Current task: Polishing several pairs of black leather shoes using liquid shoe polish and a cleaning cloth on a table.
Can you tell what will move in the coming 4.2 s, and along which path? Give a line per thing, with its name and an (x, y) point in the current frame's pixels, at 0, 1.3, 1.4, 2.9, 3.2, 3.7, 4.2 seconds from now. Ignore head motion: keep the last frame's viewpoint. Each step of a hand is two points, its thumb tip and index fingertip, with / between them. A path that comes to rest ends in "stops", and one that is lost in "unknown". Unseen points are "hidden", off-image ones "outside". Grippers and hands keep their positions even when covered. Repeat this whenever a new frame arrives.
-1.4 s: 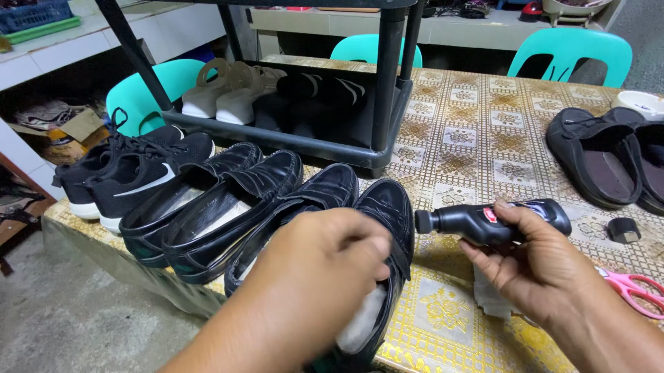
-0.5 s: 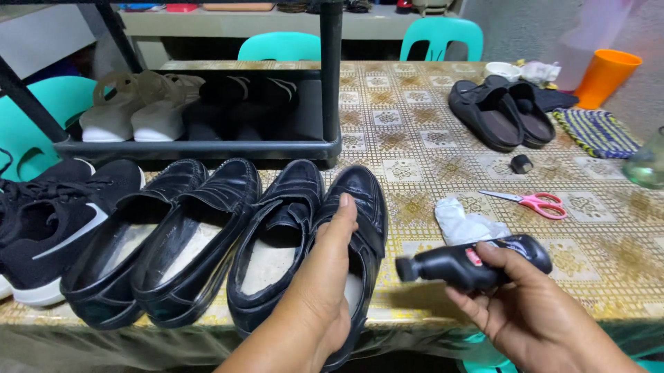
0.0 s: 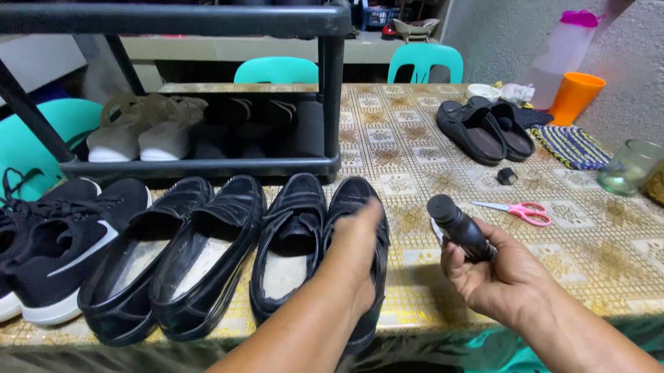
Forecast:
black shoe polish bottle: (463, 229) (446, 179) (446, 178) (415, 138) (405, 142) (407, 155) (407, 159)
small black bottle cap: (506, 176) (506, 176) (506, 176) (459, 148) (444, 159) (432, 173) (432, 173)
white cleaning cloth: (437, 229) (465, 215) (508, 230) (592, 139) stops
matte black tasseled mule: (507, 128) (507, 128) (507, 128) (507, 128) (507, 128) (516, 118) (515, 130)
left hand: (377, 202)/(376, 215) (481, 180)/(455, 179) (483, 177)/(456, 176) (437, 138)/(416, 138) (426, 142)/(400, 144) (432, 166)/(380, 163) (481, 201)/(442, 185)
right hand: (473, 220)/(451, 233) (459, 240)/(451, 234) (448, 250)/(441, 225) (440, 156)/(441, 151) (428, 168)/(432, 159) (494, 147)/(500, 136) (496, 151)/(504, 142)

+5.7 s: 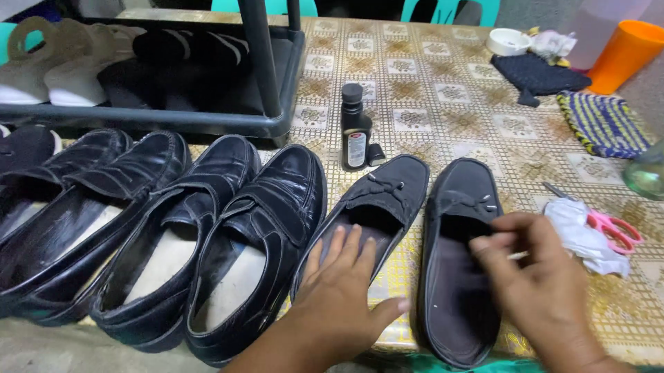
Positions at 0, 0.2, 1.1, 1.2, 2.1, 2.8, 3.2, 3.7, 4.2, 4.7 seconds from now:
white cleaning cloth: (583, 236) (583, 236) (482, 322) (505, 273) (487, 251) (490, 257) (500, 237) (468, 225) (470, 227) (464, 226)
matte black tasseled mule: (360, 228) (365, 236) (389, 242) (389, 242) (389, 242) (389, 242) (389, 242) (389, 242) (378, 227) (379, 240)
matte black tasseled mule: (462, 259) (464, 264) (451, 252) (449, 254) (436, 262) (437, 274) stops
dark navy sock: hidden (479, 252) hidden hidden hidden (414, 264) (407, 262) (420, 311) stops
left hand: (405, 306)/(364, 239) (417, 274)/(377, 241) (447, 221)/(433, 235) (446, 224)/(433, 227) (443, 277)/(436, 262) (395, 261)/(405, 256) (379, 269)/(391, 258) (372, 272)/(383, 258) (374, 244)/(381, 230) (353, 289)/(354, 255)
right hand: (477, 249)/(497, 228) (544, 231)/(562, 218) (472, 325)/(469, 307) (508, 266)/(506, 250) (481, 256)/(466, 241) (484, 254)/(463, 242) (499, 231)/(477, 225) (470, 254)/(457, 225) stops

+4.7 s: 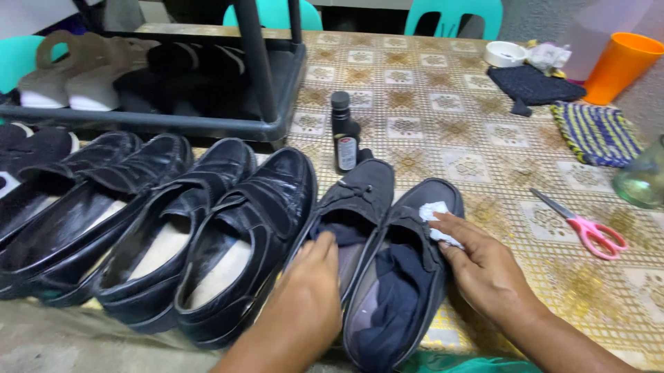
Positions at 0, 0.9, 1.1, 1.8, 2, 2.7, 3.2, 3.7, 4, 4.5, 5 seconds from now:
white cleaning cloth: (438, 222) (433, 222) (436, 222) (442, 223) (438, 224) (502, 229) (464, 293) (503, 253) (524, 221) (429, 201) (432, 188)
dark navy sock: (390, 300) (390, 300) (390, 300) (390, 300) (390, 300) (426, 289) (402, 308) (455, 225) (532, 164) stops
dark navy sock: (340, 230) hidden hidden (341, 253) (369, 234) (509, 168) (499, 159) stops
left hand: (325, 279)/(330, 246) (366, 245)/(350, 236) (363, 240)/(353, 240) (318, 302)/(311, 268) (335, 299)/(326, 254) (410, 292)/(419, 258) (410, 265)/(401, 249) (419, 219)/(415, 205) (416, 247)/(420, 250) (417, 254)/(412, 220) (418, 249)/(415, 218)
right hand: (445, 248)/(431, 225) (444, 252)/(429, 225) (445, 252)/(430, 224) (446, 248)/(435, 223) (453, 235)/(440, 217) (512, 180)/(486, 199) (449, 238)/(443, 245) (487, 199)/(482, 214) (555, 180)/(526, 188) (434, 228)/(412, 205) (453, 222)/(421, 190)

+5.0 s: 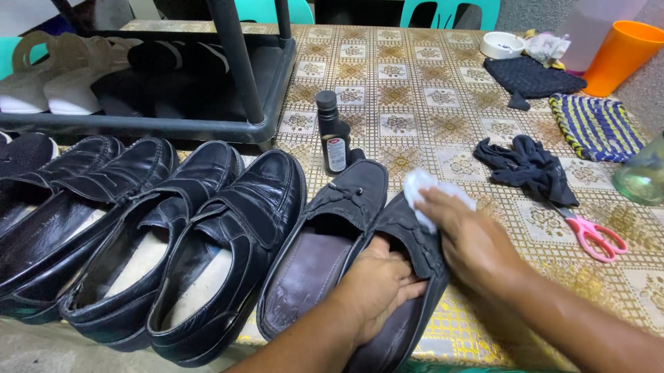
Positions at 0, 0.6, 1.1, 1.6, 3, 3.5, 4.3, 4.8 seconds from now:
white cleaning cloth: (431, 197) (448, 205) (417, 301) (396, 325) (332, 202) (333, 200) (352, 187) (392, 249)
matte black tasseled mule: (322, 241) (322, 241) (322, 241) (322, 241) (304, 251) (300, 255) (307, 257) (324, 249)
left hand: (416, 263)/(413, 229) (416, 253)/(420, 229) (395, 232)/(415, 234) (399, 231)/(417, 234) (352, 273)/(353, 264) (354, 278)/(358, 264) (356, 278)/(356, 267) (331, 222)/(353, 227)
right hand: (453, 233)/(419, 200) (466, 243)/(440, 206) (447, 358)/(413, 308) (421, 361)/(399, 340) (360, 216)/(340, 199) (372, 223)/(333, 206) (385, 210)/(350, 191) (423, 289)/(382, 257)

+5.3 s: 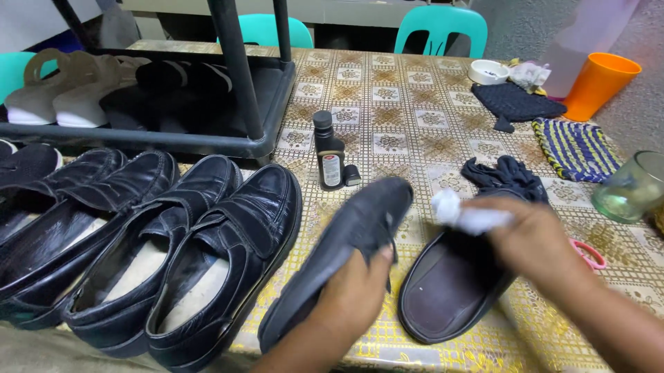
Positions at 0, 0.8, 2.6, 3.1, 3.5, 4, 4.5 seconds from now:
white cleaning cloth: (465, 214) (387, 195) (352, 238) (349, 252) (396, 195) (365, 225) (283, 295)
matte black tasseled mule: (337, 259) (330, 266) hidden hidden hidden (341, 272) (357, 240)
left hand: (383, 247)/(368, 260) (378, 276)/(361, 280) unknown
right hand: (488, 228)/(465, 209) (422, 220)/(387, 193) (356, 251)/(334, 238) (364, 252)/(349, 245) (425, 216)/(396, 185) (394, 253)/(347, 221) (307, 317)/(258, 329)

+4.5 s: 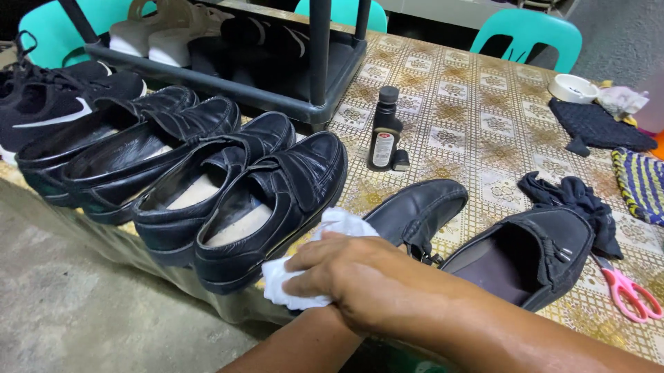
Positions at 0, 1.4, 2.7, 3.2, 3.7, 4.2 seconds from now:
white cleaning cloth: (311, 259) (368, 226) (453, 287) (309, 271) (363, 194) (318, 262)
matte black tasseled mule: (389, 230) (331, 267) (315, 269) (326, 282) (327, 276) (322, 280)
left hand: (421, 340)/(403, 321) (311, 206)/(372, 218) (379, 280)/(390, 264) (305, 213)/(347, 234) (306, 209)/(353, 230) (304, 210)/(354, 251)
right hand: (329, 286)/(282, 284) (403, 253)/(358, 222) (479, 299)/(464, 270) (341, 333)/(297, 267) (399, 229)/(373, 188) (350, 326)/(308, 264)

